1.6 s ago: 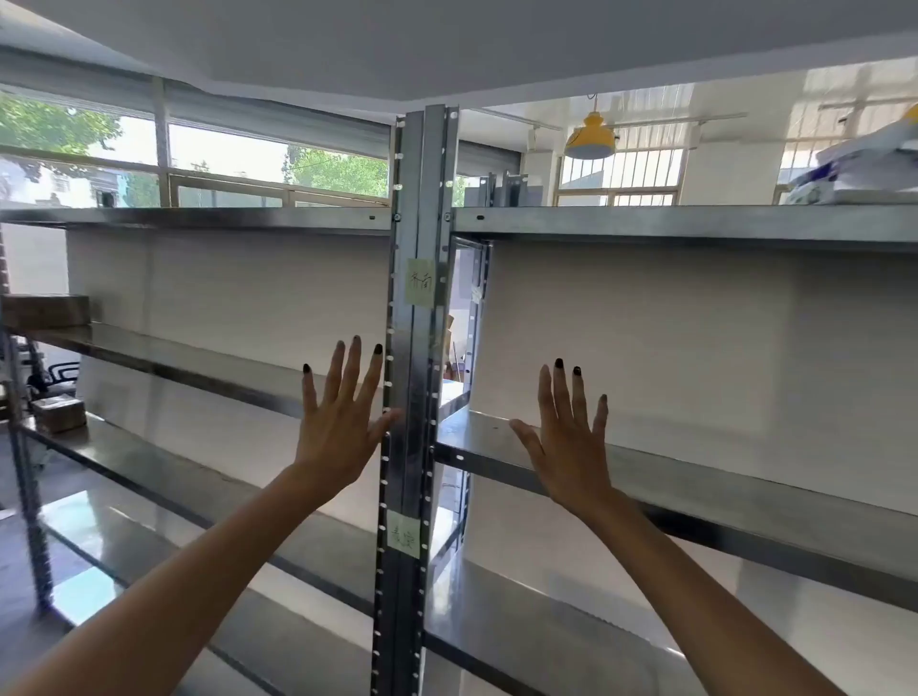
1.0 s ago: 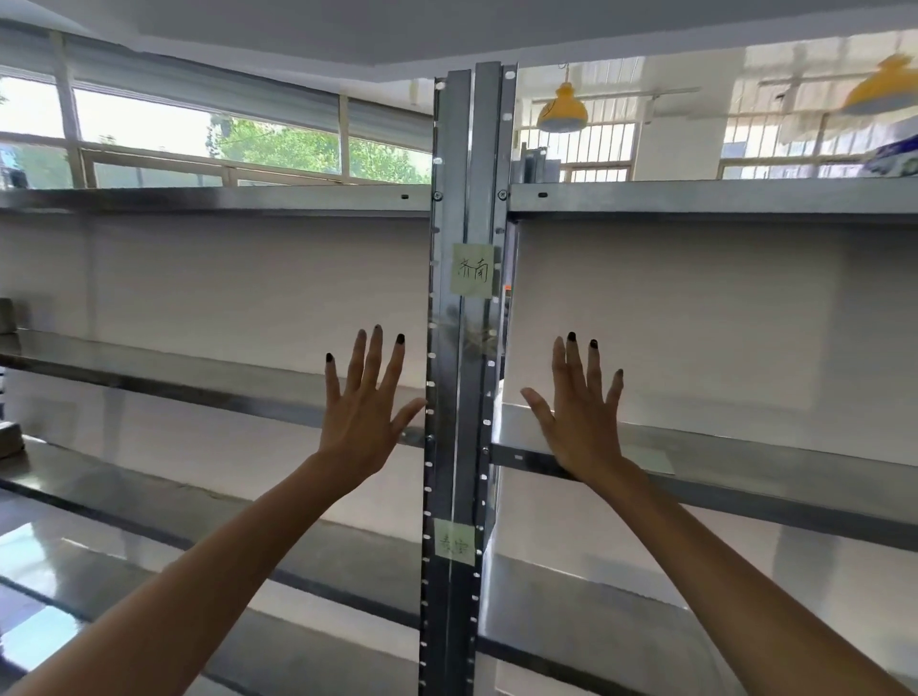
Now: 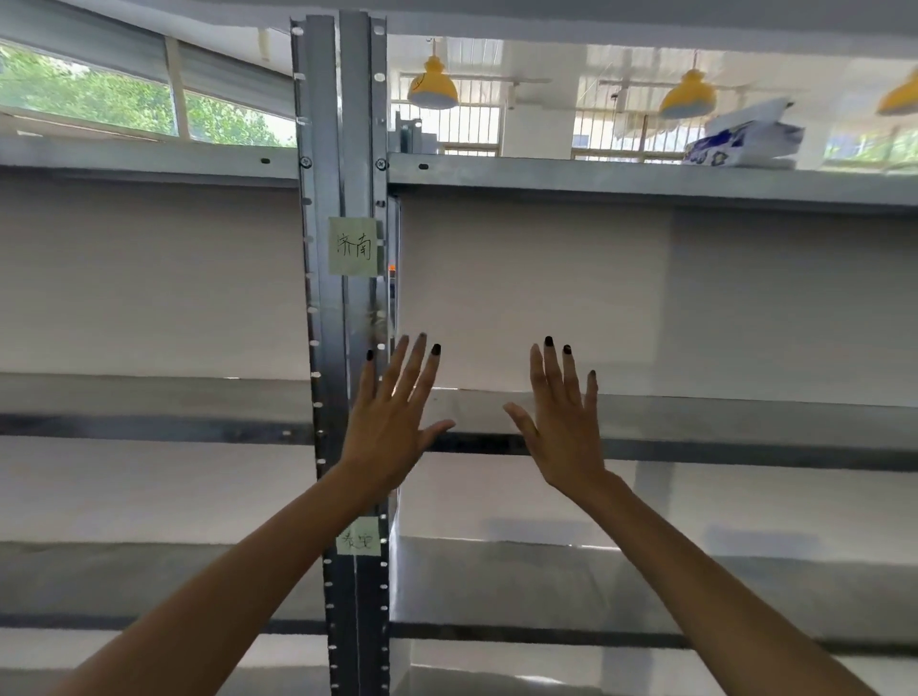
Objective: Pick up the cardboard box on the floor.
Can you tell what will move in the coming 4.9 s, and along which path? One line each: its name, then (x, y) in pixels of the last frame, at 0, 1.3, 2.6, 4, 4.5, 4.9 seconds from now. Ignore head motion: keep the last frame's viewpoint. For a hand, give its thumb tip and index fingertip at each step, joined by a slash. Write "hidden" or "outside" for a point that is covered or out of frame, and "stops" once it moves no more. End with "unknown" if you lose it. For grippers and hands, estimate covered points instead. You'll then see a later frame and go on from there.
left hand: (454, 419)/(430, 345) outside outside outside outside outside
right hand: (506, 402)/(537, 346) outside unknown

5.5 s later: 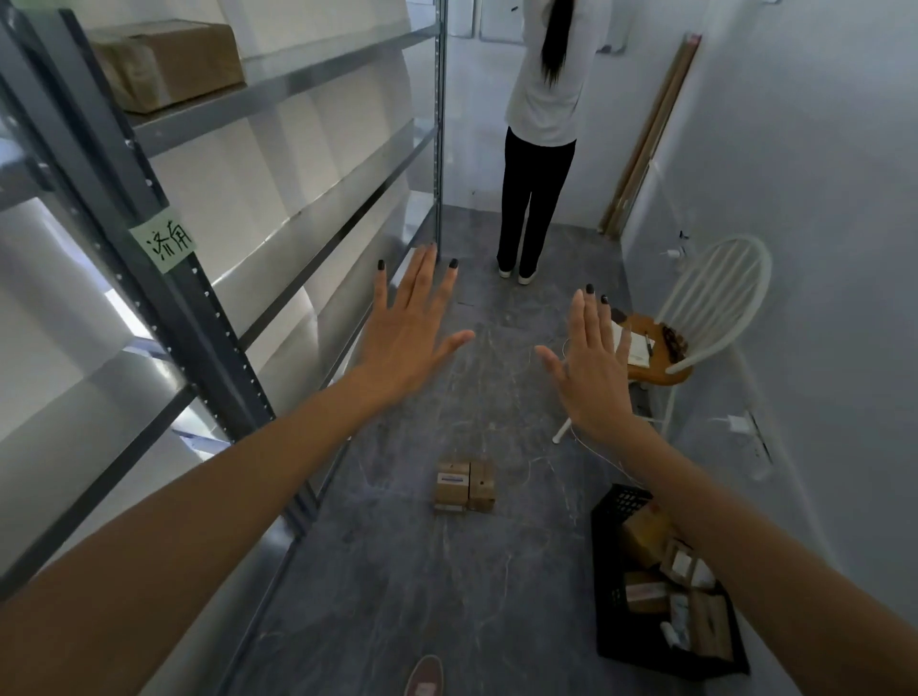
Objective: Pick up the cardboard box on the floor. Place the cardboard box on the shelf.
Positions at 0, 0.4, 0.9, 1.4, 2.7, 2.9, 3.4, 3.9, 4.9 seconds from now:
taped cardboard box with green note: (452, 487) (452, 487) (452, 487) (452, 487) (453, 483) (453, 466) (470, 355) (478, 200) (386, 66)
left hand: (473, 327)/(448, 260) (453, 304)/(432, 252) (473, 284)/(452, 250) (468, 308)/(448, 290) (447, 480)/(442, 480) (439, 460)/(438, 458) (453, 351)/(456, 344) (460, 187)/(464, 181) (351, 48)/(320, 56)
right hand: (540, 344)/(583, 295) (505, 317)/(540, 279) (510, 300)/(530, 274) (493, 335)/(504, 340) (462, 475)/(461, 482) (466, 459)/(463, 464) (489, 345)/(487, 346) (511, 187)/(503, 182) (434, 63)/(418, 47)

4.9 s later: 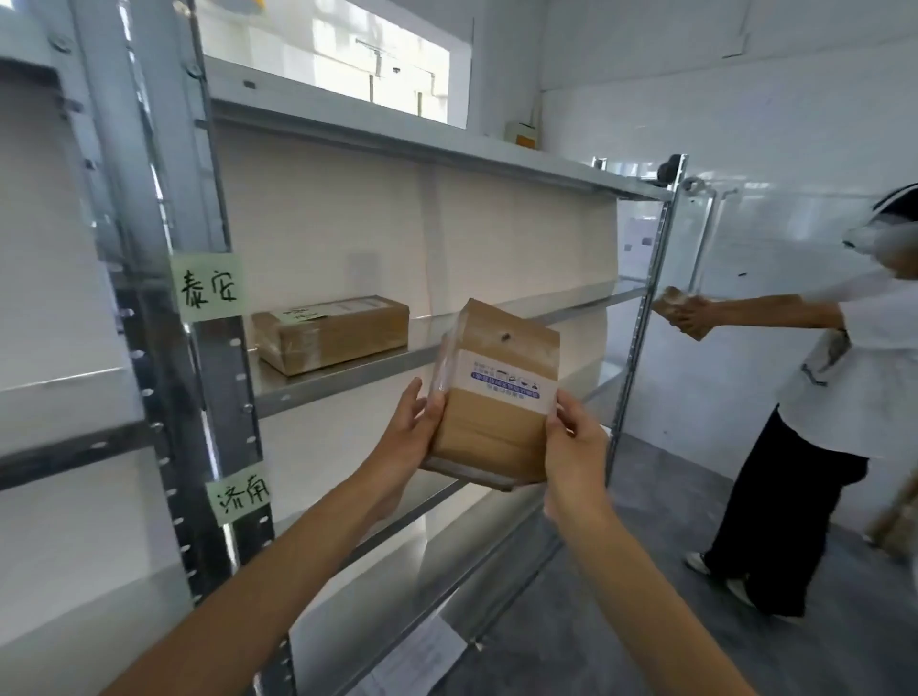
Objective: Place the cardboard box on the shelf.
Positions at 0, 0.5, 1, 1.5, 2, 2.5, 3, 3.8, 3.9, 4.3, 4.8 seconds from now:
taped cardboard box with green note: (493, 396) (272, 436) outside outside hidden hidden hidden hidden hidden hidden hidden
left hand: (442, 386)/(424, 373) (217, 440)/(265, 436) outside unknown
right hand: (555, 404)/(541, 382) (371, 424)/(366, 395) (19, 501)/(32, 444) outside outside unknown

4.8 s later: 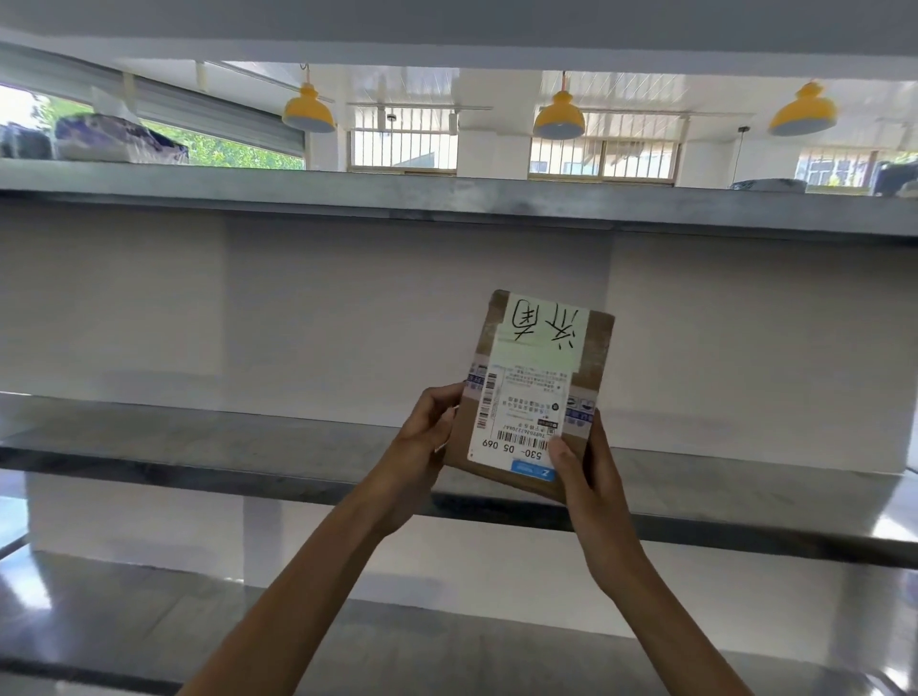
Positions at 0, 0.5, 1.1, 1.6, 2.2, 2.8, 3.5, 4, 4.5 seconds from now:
taped cardboard box with green note: (532, 393) (532, 397) (508, 421) (515, 400) (528, 419) (526, 394) (553, 406) (543, 421) (538, 425)
left hand: (452, 406)/(472, 391) (490, 438)/(483, 394) (477, 406)/(446, 359) (475, 359)/(448, 320) (448, 418)/(427, 418) (458, 424)/(432, 401) (504, 433)/(455, 367) (478, 412)/(461, 395) (476, 435)/(452, 426)
right hand: (545, 443)/(569, 398) (562, 437)/(572, 397) (558, 471)/(559, 422) (549, 465)/(540, 434) (594, 397)/(581, 402) (597, 432)/(586, 411) (585, 447)/(593, 411) (579, 450)/(597, 421) (589, 429)/(584, 414)

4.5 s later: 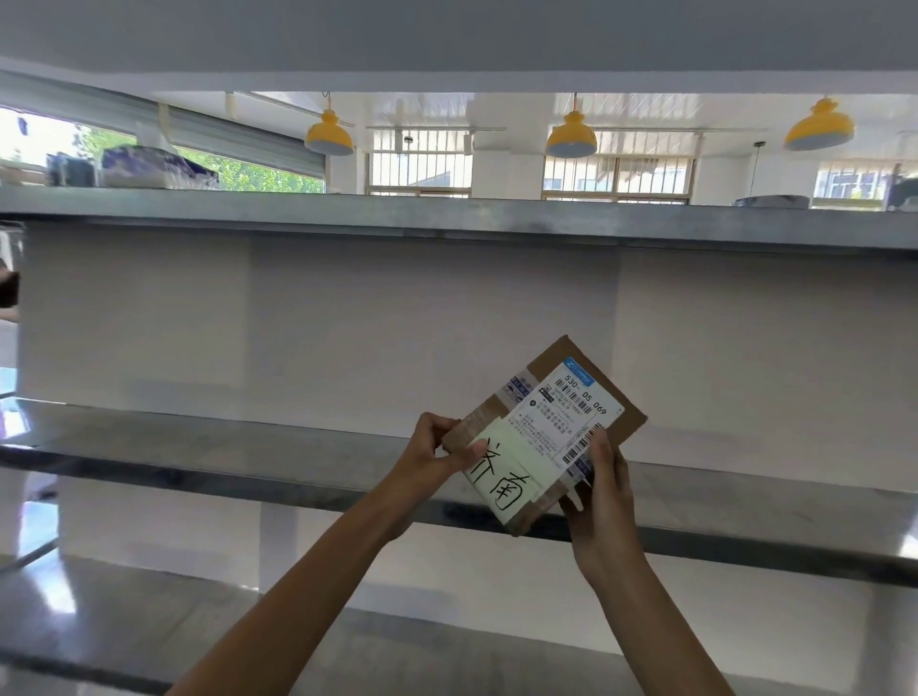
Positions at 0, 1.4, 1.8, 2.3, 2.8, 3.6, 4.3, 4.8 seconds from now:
taped cardboard box with green note: (544, 435) (443, 416) (331, 419) (202, 422) (166, 418) (21, 400) outside outside
left hand: (483, 443)/(460, 435) (382, 416)/(409, 420) (270, 408)/(311, 416) (127, 414)/(176, 412) (87, 411)/(128, 408) outside outside outside
right hand: (593, 439)/(590, 425) (491, 404)/(478, 390) (384, 404)/(378, 393) (257, 410)/(260, 400) (221, 400)/(217, 398) (76, 386)/(78, 382) (22, 371)/(39, 367) (14, 368)/(19, 366)

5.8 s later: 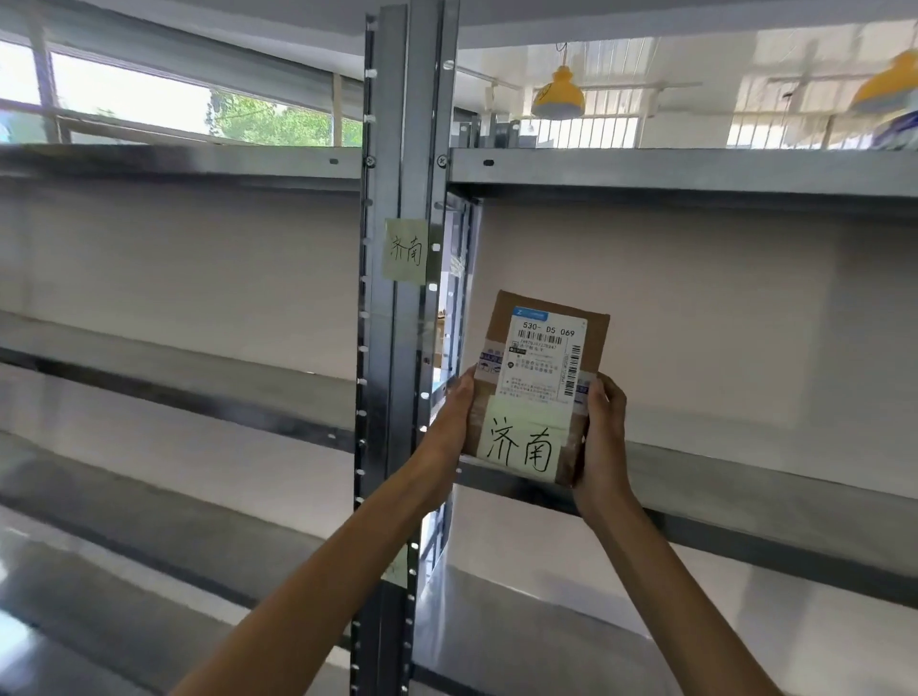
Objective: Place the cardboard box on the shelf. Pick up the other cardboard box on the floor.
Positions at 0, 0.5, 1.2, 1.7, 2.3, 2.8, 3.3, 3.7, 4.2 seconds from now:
taped cardboard box with green note: (535, 389) (582, 495) (540, 416) (494, 406) (499, 416) (494, 413) (494, 413) hidden hidden
left hand: (466, 374)/(495, 388) (498, 479)/(531, 474) (478, 390)/(509, 403) (474, 368)/(479, 393) (472, 369)/(474, 382) (531, 356)/(533, 314) (748, 485)/(763, 471) outside unknown
right hand: (591, 384)/(584, 374) (650, 483)/(639, 466) (599, 403)/(581, 384) (539, 385)/(529, 393) (530, 390)/(531, 400) (559, 358)/(591, 339) (869, 505)/(854, 488) outside unknown

